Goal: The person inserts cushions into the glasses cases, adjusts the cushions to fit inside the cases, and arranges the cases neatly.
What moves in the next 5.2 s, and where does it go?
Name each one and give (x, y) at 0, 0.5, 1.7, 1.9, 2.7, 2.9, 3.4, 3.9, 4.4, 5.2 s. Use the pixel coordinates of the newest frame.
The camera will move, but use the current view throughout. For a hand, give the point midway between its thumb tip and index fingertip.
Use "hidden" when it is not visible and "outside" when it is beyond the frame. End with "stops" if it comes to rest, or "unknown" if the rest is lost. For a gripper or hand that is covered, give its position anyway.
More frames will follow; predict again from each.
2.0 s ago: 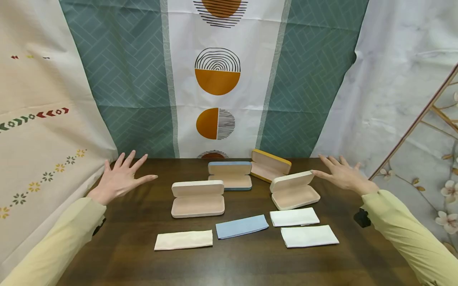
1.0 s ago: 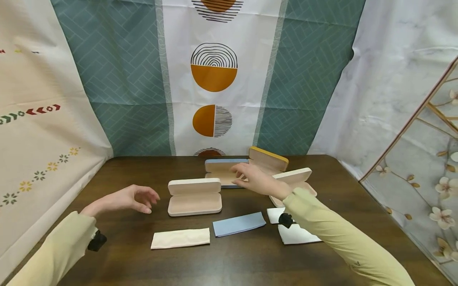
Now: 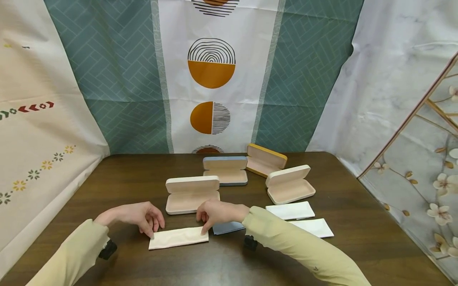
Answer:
cream folded cloth: (179, 238) (178, 235) (191, 202) stops
left hand: (156, 232) (153, 233) (167, 203) (169, 201) (171, 202) (171, 202) (166, 195) (166, 184) (169, 181) (172, 183)
right hand: (198, 229) (199, 229) (208, 199) (210, 199) (211, 199) (211, 199) (213, 196) (215, 184) (212, 179) (213, 179)

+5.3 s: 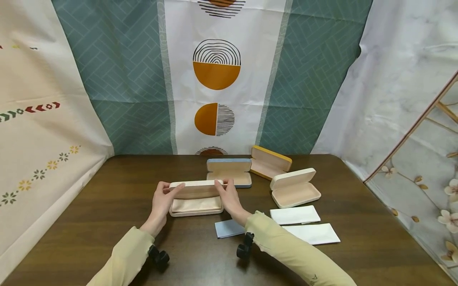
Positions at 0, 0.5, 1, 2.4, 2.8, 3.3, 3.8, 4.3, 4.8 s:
off-white glasses case: (196, 198) (196, 200) (197, 201) (197, 202) (197, 201) (194, 201) (176, 193) (162, 185) (161, 182)
left hand: (175, 186) (175, 189) (175, 191) (173, 194) (174, 200) (171, 201) (153, 191) (138, 183) (137, 181)
right hand: (216, 181) (215, 186) (216, 189) (216, 197) (216, 202) (213, 202) (194, 194) (179, 185) (178, 182)

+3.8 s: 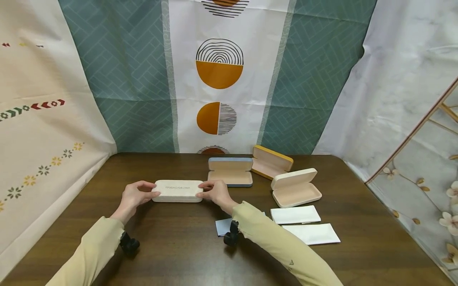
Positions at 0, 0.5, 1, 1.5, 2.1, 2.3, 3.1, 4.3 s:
off-white glasses case: (177, 191) (164, 182) stops
light blue folded cloth: (225, 227) (225, 227) (225, 227) (225, 227) (225, 227) (225, 227) (245, 225) (236, 200)
left hand: (155, 189) (140, 181) (139, 179) (144, 168) (203, 186) (214, 197) (225, 221) (215, 194)
right hand: (195, 192) (181, 183) (180, 181) (192, 176) (226, 183) (236, 191) (257, 217) (253, 196)

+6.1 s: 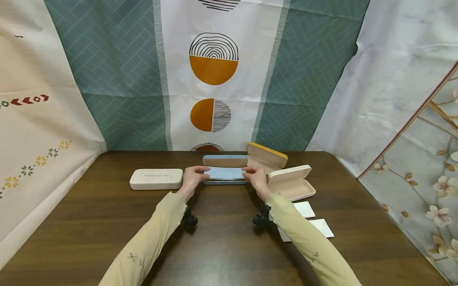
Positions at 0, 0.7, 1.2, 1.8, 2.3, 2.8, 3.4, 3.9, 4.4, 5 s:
left hand: (207, 173) (207, 175) (207, 176) (204, 174) (202, 162) (204, 158) (206, 159) (206, 159) (206, 162) (205, 165)
right hand: (240, 172) (240, 172) (240, 173) (241, 171) (246, 161) (244, 158) (241, 157) (242, 159) (243, 162) (242, 166)

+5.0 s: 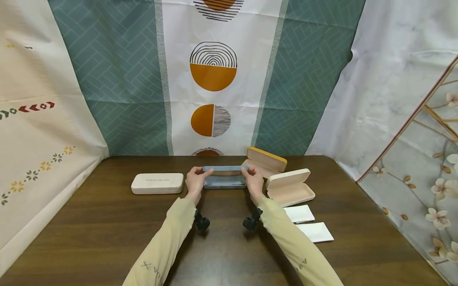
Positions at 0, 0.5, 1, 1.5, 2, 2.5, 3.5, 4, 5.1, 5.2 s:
blue glasses case: (225, 176) (225, 177) (225, 178) (225, 176) (225, 175) (225, 178) (222, 193) (207, 203) (152, 209) (150, 209)
left hand: (206, 169) (206, 170) (206, 173) (206, 175) (205, 175) (204, 179) (200, 192) (183, 201) (124, 209) (122, 209)
right hand: (242, 169) (242, 171) (242, 174) (242, 175) (242, 176) (243, 180) (242, 190) (228, 199) (177, 206) (174, 206)

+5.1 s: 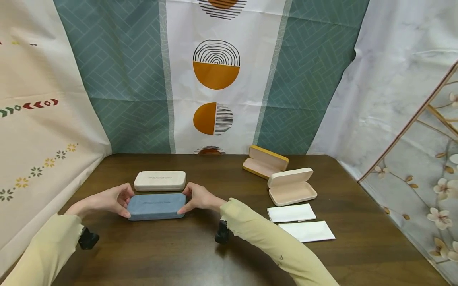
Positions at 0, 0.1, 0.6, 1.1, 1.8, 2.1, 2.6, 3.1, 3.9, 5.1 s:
left hand: (128, 206) (125, 206) (125, 206) (125, 201) (169, 180) (201, 184) (251, 199) (267, 205) (269, 211) (270, 206)
right hand: (179, 204) (177, 204) (176, 204) (183, 194) (222, 181) (246, 186) (283, 199) (304, 205) stops

